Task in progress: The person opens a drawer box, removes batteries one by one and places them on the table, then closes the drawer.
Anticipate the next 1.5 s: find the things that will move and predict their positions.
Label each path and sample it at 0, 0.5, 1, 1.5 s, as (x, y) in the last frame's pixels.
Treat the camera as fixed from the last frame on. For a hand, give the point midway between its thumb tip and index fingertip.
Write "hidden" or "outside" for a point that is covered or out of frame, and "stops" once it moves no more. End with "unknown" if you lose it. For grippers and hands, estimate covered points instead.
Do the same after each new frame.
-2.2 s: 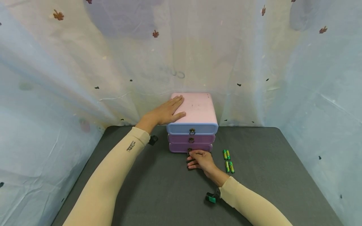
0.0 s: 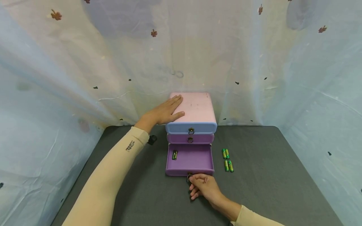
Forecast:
right hand: (186, 181) (187, 188) (186, 191) (187, 193)

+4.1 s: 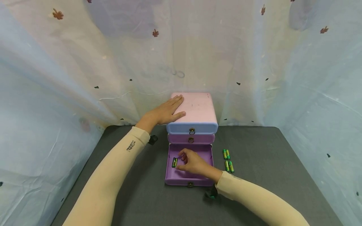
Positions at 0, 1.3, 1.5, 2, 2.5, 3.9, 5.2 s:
slim green and yellow battery: (176, 163) (176, 163) (176, 162) (180, 161) (189, 160) (228, 174) (234, 181)

